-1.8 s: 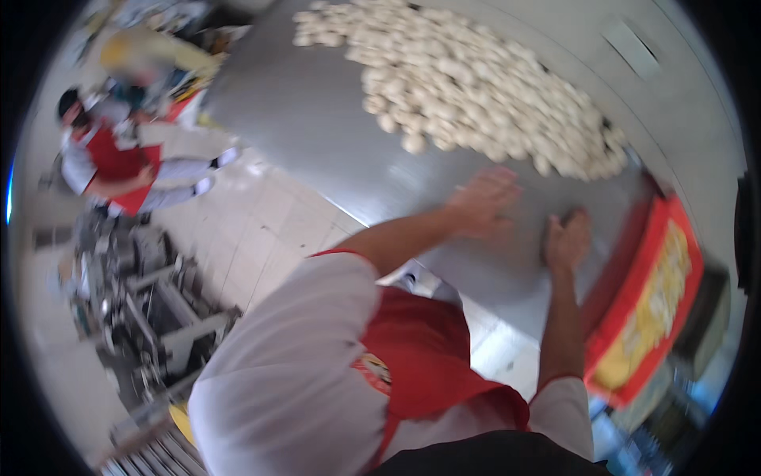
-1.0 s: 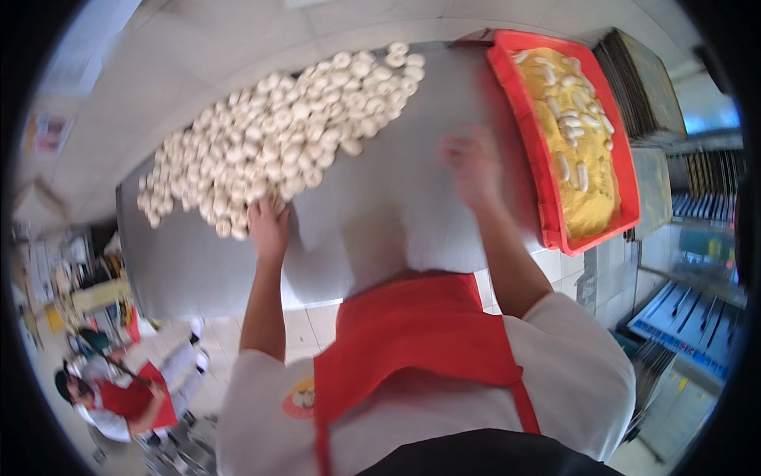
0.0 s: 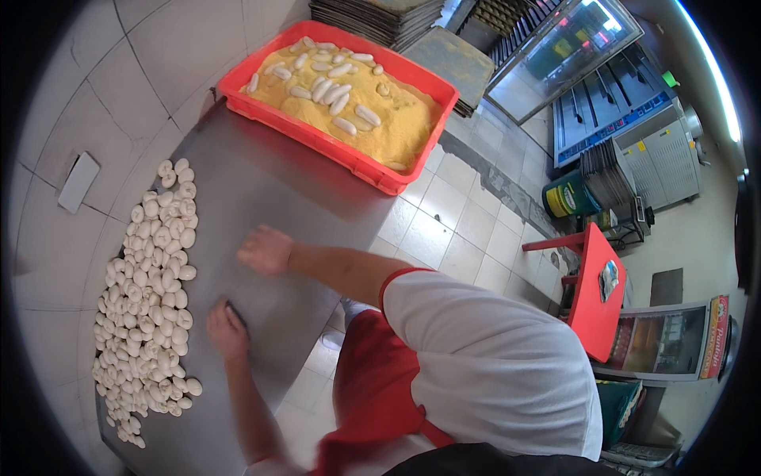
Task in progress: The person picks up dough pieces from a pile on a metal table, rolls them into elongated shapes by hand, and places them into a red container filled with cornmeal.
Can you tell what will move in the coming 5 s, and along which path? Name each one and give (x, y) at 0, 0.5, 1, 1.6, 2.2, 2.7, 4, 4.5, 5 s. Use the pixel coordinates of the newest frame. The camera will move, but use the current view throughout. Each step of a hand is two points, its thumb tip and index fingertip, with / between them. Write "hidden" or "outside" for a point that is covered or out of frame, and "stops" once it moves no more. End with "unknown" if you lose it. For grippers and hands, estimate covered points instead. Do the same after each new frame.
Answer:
white dough piece: (241, 379) (258, 368) (277, 356) hidden hidden hidden hidden hidden hidden
white dough piece: (275, 248) (297, 253) (319, 258) hidden hidden hidden hidden hidden hidden
white dough piece: (194, 387) (194, 387) (194, 387) (196, 387) hidden hidden (274, 266) hidden hidden
white dough piece: hidden hidden hidden hidden (300, 240) hidden (274, 254) hidden hidden
white dough piece: hidden hidden hidden hidden hidden hidden hidden (195, 270) (319, 270)
left hand: (235, 310)/(227, 299) (249, 293)/(227, 278) (297, 360)/(272, 343) (190, 380)/(176, 399) (283, 379)/(274, 378) (245, 330)/(235, 329) (245, 286)/(215, 282) (196, 331)/(182, 333) (273, 366)/(264, 365)
right hand: (252, 266)/(250, 258) (266, 243)/(263, 227) (325, 267)/(313, 242) (244, 155)/(239, 160) (299, 242)/(296, 235) (281, 239)/(279, 236) (282, 239)/(267, 255) (197, 274)/(196, 263) (324, 281)/(315, 272)

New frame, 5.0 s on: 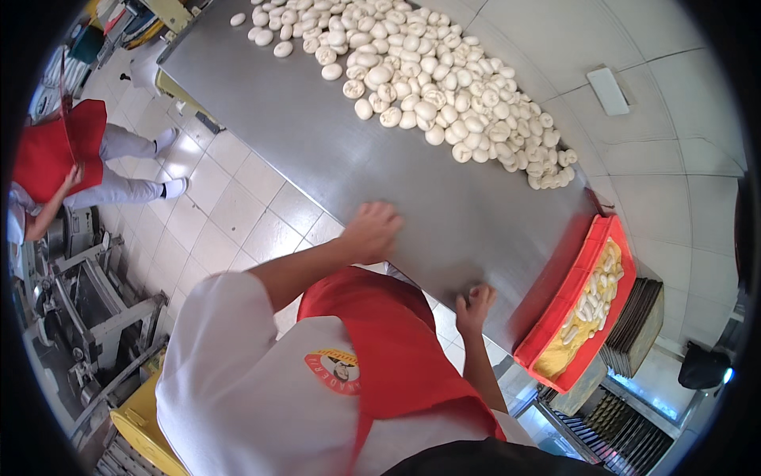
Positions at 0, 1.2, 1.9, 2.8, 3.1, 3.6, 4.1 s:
white dough piece: hidden (404, 202) (576, 304) hidden hidden hidden hidden
white dough piece: (474, 293) (480, 256) (584, 301) hidden hidden hidden hidden
white dough piece: hidden hidden hidden hidden hidden (442, 229) (513, 274)
white dough piece: hidden hidden hidden hidden hidden (500, 259) (508, 282)
left hand: (395, 233)/(395, 222) (434, 254)/(442, 207) (485, 140)/(499, 114) (389, 245)/(393, 230) (446, 249)/(470, 218) (449, 256)/(467, 226) (510, 284)/(518, 268)
right hand: (463, 295)/(473, 289) (471, 259)/(491, 242) (578, 320)/(588, 292) (468, 315)/(484, 300) (484, 264)/(519, 250) (490, 259)/(518, 248) (520, 277)/(508, 263)

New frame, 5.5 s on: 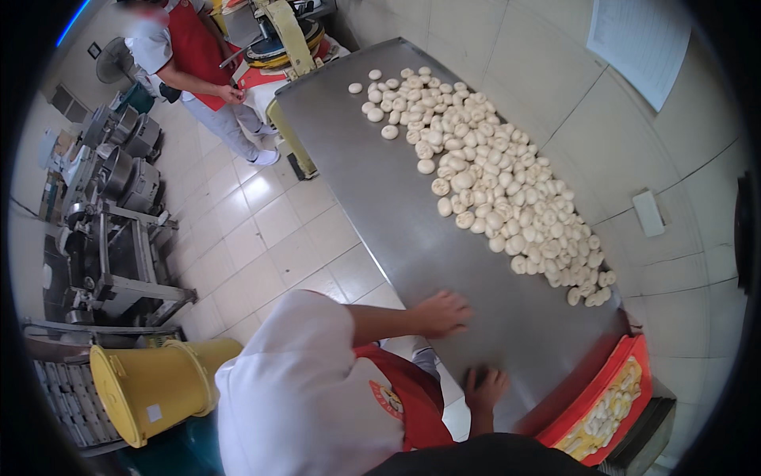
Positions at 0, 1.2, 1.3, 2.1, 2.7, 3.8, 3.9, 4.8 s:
white dough piece: hidden hidden hidden (505, 241) hidden (460, 309) (441, 321) (597, 421)
white dough piece: hidden hidden hidden (564, 293) hidden (501, 380) (489, 393) (601, 408)
left hand: (462, 328)/(468, 314) (450, 342)/(473, 324) (432, 328)/(455, 318) (498, 247)/(501, 239) (453, 330)/(475, 322) (464, 335)/(482, 308) (432, 343)/(452, 328) (505, 254)/(515, 252)
right hand: (477, 370)/(490, 365) (489, 359)/(517, 350) (477, 373)/(503, 367) (560, 292)/(568, 293) (479, 378)/(493, 376) (496, 376)/(519, 366) (478, 403)/(498, 393) (594, 437)/(607, 402)

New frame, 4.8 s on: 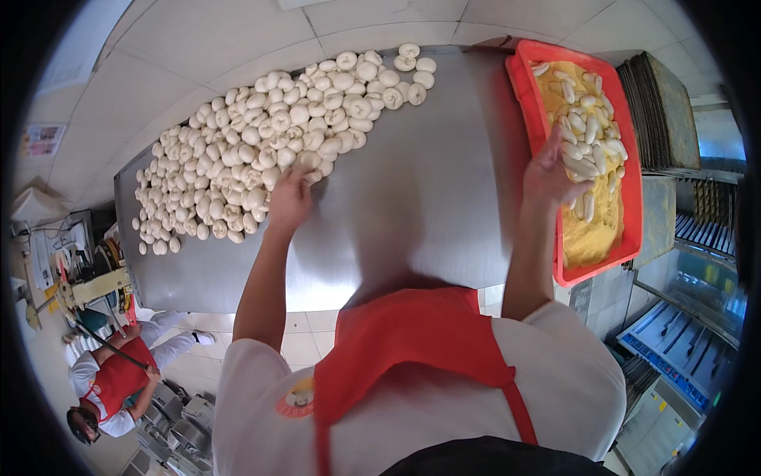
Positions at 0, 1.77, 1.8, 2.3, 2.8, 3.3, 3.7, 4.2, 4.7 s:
white dough piece: (307, 167) (365, 276) (365, 272) hidden hidden hidden hidden hidden hidden
white dough piece: hidden hidden hidden hidden (289, 231) (328, 248) (361, 261) (403, 277) hidden
white dough piece: hidden hidden hidden hidden (409, 135) (422, 177) (431, 211) (440, 252) hidden
left hand: (304, 184)/(308, 170) (371, 288)/(368, 264) (372, 283)/(368, 261) (342, 152)/(341, 130) (301, 228)/(294, 225) (371, 269)/(375, 237) (405, 202)/(394, 167) (398, 290)/(396, 264) (322, 139)/(312, 120)
right hand: (599, 188)/(572, 137) (441, 262)/(452, 239) (441, 259)/(452, 237) (571, 165)/(544, 137) (409, 143)/(415, 129) (430, 244)/(455, 211) (428, 162)/(465, 139) (438, 266)/(444, 255) (515, 139)/(487, 128)

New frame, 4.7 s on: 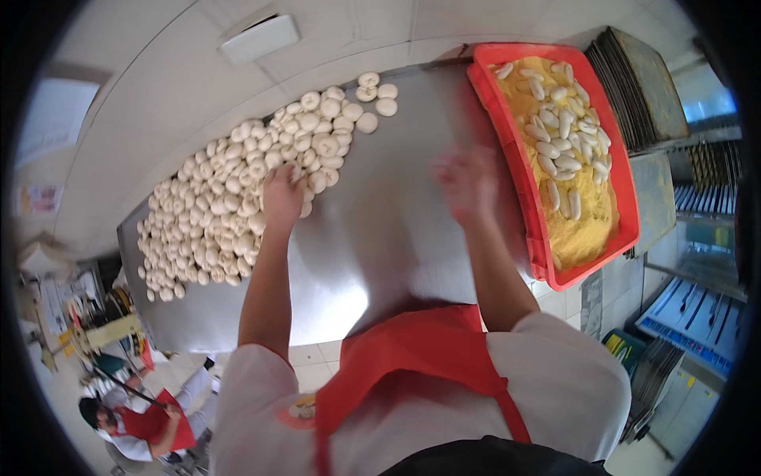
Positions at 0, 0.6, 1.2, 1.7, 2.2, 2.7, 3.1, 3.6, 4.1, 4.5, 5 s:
white dough piece: hidden (297, 188) hidden hidden (381, 292) hidden hidden hidden hidden hidden hidden
white dough piece: hidden (379, 251) hidden hidden (430, 265) hidden hidden hidden hidden hidden hidden
white dough piece: hidden hidden hidden hidden hidden (318, 179) (316, 210) (330, 241) (343, 268) (352, 287) (427, 288)
white dough piece: hidden hidden hidden hidden hidden hidden (345, 139) (372, 176) (398, 214) (418, 242) (447, 275)
left hand: (300, 180)/(288, 163) (305, 186)/(297, 172) (362, 299)/(360, 278) (402, 211)/(384, 175) (386, 303)/(384, 281) (328, 193)/(315, 170) (323, 217)/(305, 210) (338, 316)/(331, 300) (386, 226)/(363, 190) (380, 304)/(363, 279) (429, 294)/(415, 269)
right hand: (485, 149)/(456, 143) (377, 257)/(374, 242) (422, 293)/(438, 263) (397, 175)/(423, 139) (434, 274)/(440, 267) (543, 181)/(513, 161) (340, 148)/(334, 130) (455, 292)/(452, 269) (385, 171)/(390, 133) (420, 253)/(416, 225) (462, 273)/(441, 276)

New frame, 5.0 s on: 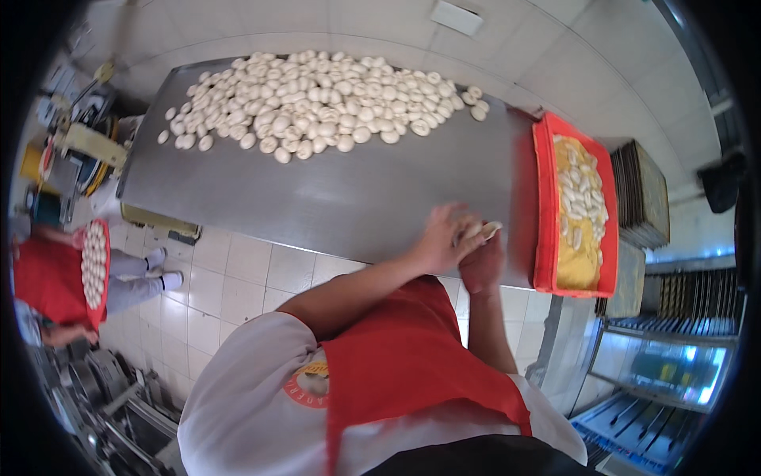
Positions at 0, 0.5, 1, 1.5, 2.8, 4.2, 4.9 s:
white dough piece: hidden (316, 139) (342, 174) hidden (520, 224) hidden hidden
white dough piece: hidden hidden (456, 174) hidden (533, 227) hidden hidden
left hand: (474, 236)/(470, 213) (329, 143)/(321, 127) (355, 166)/(344, 174) (391, 264)/(398, 227) (450, 209)/(443, 185) (370, 264)/(377, 229) (406, 238)/(399, 204)
right hand: (501, 233)/(488, 227) (446, 146)/(438, 148) (454, 172)/(456, 170) (466, 261)/(486, 238) (550, 236)/(533, 219) (456, 280)/(473, 252) (455, 209)/(471, 185)

